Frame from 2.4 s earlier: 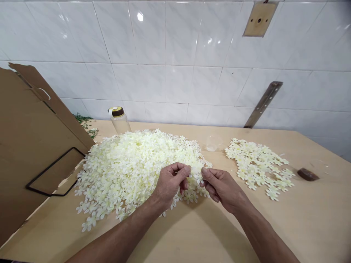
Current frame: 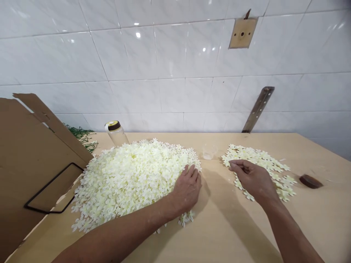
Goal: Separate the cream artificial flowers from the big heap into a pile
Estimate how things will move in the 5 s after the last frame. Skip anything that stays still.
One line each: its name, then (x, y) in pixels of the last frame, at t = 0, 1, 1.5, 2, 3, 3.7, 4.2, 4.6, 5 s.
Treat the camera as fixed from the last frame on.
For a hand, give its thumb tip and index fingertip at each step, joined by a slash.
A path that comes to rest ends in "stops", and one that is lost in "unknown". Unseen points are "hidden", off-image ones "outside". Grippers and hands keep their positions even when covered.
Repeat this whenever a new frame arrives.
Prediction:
cream artificial flower: hidden hidden hidden (237, 161) (212, 176) (207, 179) (208, 180) (208, 181) (203, 183)
left hand: (200, 185)/(200, 175) (237, 240)/(235, 230) (221, 221)/(226, 221) (229, 221)/(230, 224) (210, 189)/(210, 185) (208, 178)/(207, 183) (209, 180)/(208, 185) (208, 180)/(207, 184) (210, 180)/(211, 186)
right hand: (232, 166)/(230, 165) (246, 162)/(247, 169) (228, 165)/(225, 157) (230, 160)/(232, 157) (215, 176)/(210, 177) (214, 178)/(204, 172) (210, 180)/(209, 182) (213, 178)/(212, 177) (209, 184)/(213, 183)

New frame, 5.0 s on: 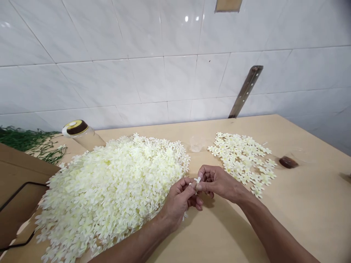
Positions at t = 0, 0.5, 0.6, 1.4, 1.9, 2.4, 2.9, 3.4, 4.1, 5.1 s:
cream artificial flower: (191, 186) (187, 187) (187, 187) (184, 186) (184, 186) (186, 185) (195, 191) (188, 180) (195, 180) (194, 184)
cream artificial flower: (198, 180) (198, 183) (198, 184) (197, 186) (196, 185) (200, 178) (191, 169) hidden hidden hidden
left hand: (198, 182)/(200, 187) (198, 185)/(196, 191) (197, 185)/(196, 191) (194, 183)/(193, 190) (194, 181)/(193, 190) (196, 181)/(196, 186) (205, 194)/(202, 191) (195, 181)/(194, 176) (193, 177)/(195, 183) (192, 179)/(189, 194)
right hand: (197, 187)/(201, 183) (200, 190)/(200, 189) (200, 188)/(200, 189) (199, 180)/(202, 191) (198, 185)/(200, 192) (202, 176)/(205, 185) (191, 165)/(196, 175) (192, 164)/(189, 165) (193, 185)/(188, 175) (195, 187)/(199, 196)

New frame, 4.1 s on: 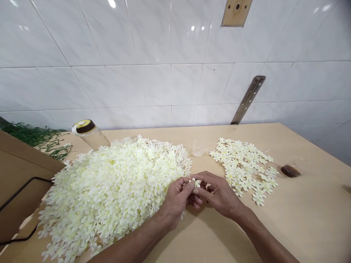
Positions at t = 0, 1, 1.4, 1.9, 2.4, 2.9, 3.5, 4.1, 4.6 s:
left hand: (195, 180)/(197, 186) (195, 182)/(191, 197) (195, 183)/(193, 193) (198, 183)/(197, 193) (198, 181)/(199, 191) (198, 182)/(197, 195) (199, 183)/(200, 195) (198, 182)/(197, 194) (196, 185)/(197, 193)
right hand: (195, 188)/(190, 178) (197, 190)/(200, 199) (201, 191)/(196, 195) (200, 188)/(191, 180) (203, 184)/(199, 191) (196, 192)/(190, 181) (200, 187)/(202, 196) (200, 194)/(193, 178) (199, 188)/(193, 179)

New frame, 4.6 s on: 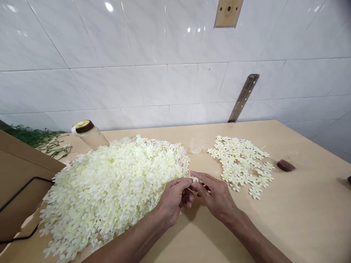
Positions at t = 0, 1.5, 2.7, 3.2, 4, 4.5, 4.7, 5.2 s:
cream artificial flower: (195, 180) (195, 183) (194, 178) (197, 179) (200, 178) (202, 176) (201, 175) (204, 174)
left hand: (193, 180)/(195, 188) (196, 179)/(196, 188) (196, 181)/(197, 186) (193, 190)/(197, 193) (224, 251)/(233, 254) (224, 244)/(231, 249) (222, 234)/(226, 239) (221, 232)/(225, 238)
right hand: (196, 183)/(190, 174) (199, 185)/(193, 168) (196, 181)/(190, 173) (198, 181)/(202, 192) (198, 180)/(197, 188) (199, 177)/(195, 178) (200, 175)/(200, 183) (200, 173)/(199, 177)

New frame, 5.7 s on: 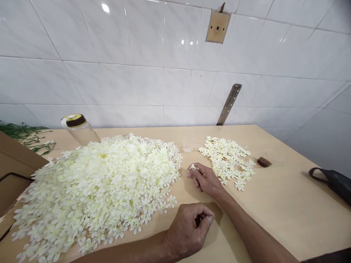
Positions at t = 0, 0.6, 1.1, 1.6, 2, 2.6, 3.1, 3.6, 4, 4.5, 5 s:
cream artificial flower: (193, 167) (195, 168) (194, 168) (192, 171) (195, 167) (191, 169) (187, 174) stops
left hand: (212, 219)/(216, 224) (211, 220)/(216, 224) (212, 220)/(215, 222) (212, 220)/(215, 223) (200, 202)/(205, 205) (185, 178)/(185, 176) (187, 172)/(186, 178) (185, 171)/(184, 177) (184, 169)/(184, 176) (188, 173)/(186, 172) (187, 178)/(185, 172)
right hand: (192, 168)/(191, 174) (191, 169)/(188, 165) (193, 168)/(192, 172) (193, 168)/(194, 178) (192, 168)/(191, 169) (189, 172)/(189, 169) (186, 178)/(186, 172) (189, 175)/(188, 173) (187, 176)/(185, 173) (190, 171)/(188, 176) (189, 170)/(190, 177)

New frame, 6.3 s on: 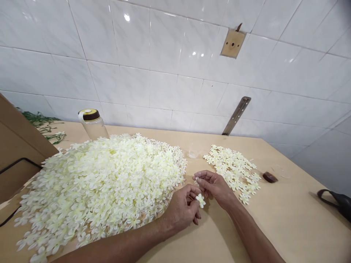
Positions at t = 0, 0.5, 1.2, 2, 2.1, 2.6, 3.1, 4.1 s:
cream artificial flower: (201, 200) (213, 224) (214, 225) (214, 225) (214, 227) (197, 191) (199, 195) (201, 203)
cream artificial flower: (196, 180) (195, 190) (199, 179) (202, 180) (198, 179) (200, 175) (204, 174) (191, 155)
left hand: (200, 204)/(202, 195) (207, 232)/(218, 221) (207, 234)/(219, 222) (207, 236)/(219, 221) (208, 238)/(220, 223) (198, 197)/(197, 188) (199, 199)/(200, 191) (195, 205)/(205, 202)
right hand: (197, 179)/(195, 178) (202, 181)/(200, 179) (199, 179)/(199, 180) (200, 173)/(201, 176) (196, 174)/(197, 176) (202, 173)/(198, 174) (206, 171)/(202, 174) (192, 159)/(192, 159)

